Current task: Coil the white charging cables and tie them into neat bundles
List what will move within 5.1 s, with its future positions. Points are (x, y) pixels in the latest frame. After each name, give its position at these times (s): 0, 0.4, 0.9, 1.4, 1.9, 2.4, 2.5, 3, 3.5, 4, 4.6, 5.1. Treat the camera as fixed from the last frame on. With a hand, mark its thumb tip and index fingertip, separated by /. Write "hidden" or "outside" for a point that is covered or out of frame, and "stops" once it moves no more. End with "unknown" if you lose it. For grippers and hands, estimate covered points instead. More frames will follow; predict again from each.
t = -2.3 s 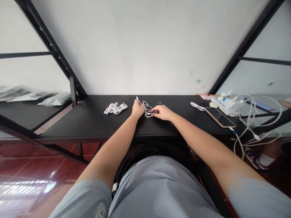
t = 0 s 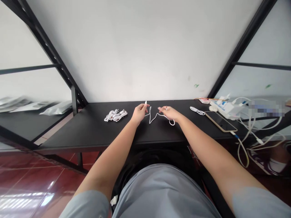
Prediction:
left hand: (147, 104)/(149, 106) (152, 107)/(153, 108) (150, 107)/(151, 108) (153, 110)/(152, 109) (153, 111)/(150, 110) (153, 111)/(149, 110) (153, 111)/(149, 110) (154, 111)/(152, 111) (155, 113)/(155, 111) (155, 112)/(154, 111) (151, 113)/(145, 113) (151, 118)/(144, 112)
right hand: (159, 107)/(162, 112) (158, 111)/(160, 113) (162, 105)/(162, 111) (164, 104)/(163, 111) (162, 106)/(160, 108) (161, 108)/(160, 107) (161, 108)/(160, 107) (163, 107)/(161, 107) (164, 108)/(166, 111) (164, 109)/(166, 112) (168, 109)/(165, 110) (169, 123)/(167, 112)

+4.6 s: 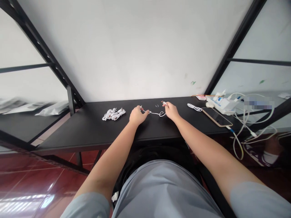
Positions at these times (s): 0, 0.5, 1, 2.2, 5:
white charging cable: (156, 113) (155, 113) (154, 114) (150, 113) (142, 106)
left hand: (149, 111)/(143, 111) (149, 116)/(142, 110) (146, 114)/(139, 113) (152, 112)/(142, 111) (148, 104)/(147, 108)
right hand: (166, 107)/(163, 107) (167, 120)/(164, 110) (165, 124)/(163, 118) (155, 103)/(152, 106) unknown

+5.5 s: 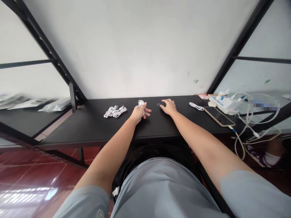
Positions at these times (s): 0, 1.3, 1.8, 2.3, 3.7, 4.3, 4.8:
white charging cable: (141, 104) (143, 104) (144, 102) (143, 102) hidden (150, 105) (152, 105)
small twist tie: (158, 105) (154, 107) (153, 108) (154, 108) (152, 107) (150, 108) hidden
right hand: (160, 104)/(161, 101) (155, 106)/(155, 108) (153, 110)/(154, 107) (154, 109)/(153, 109) stops

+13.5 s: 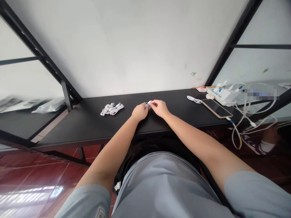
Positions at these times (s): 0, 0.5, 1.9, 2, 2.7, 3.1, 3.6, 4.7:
left hand: (148, 106)/(147, 109) (150, 108)/(147, 108) (148, 103)/(147, 108) (148, 102)/(146, 108) (145, 100)/(144, 107) (146, 100)/(144, 107) (146, 99)/(143, 103) (146, 100)/(147, 103)

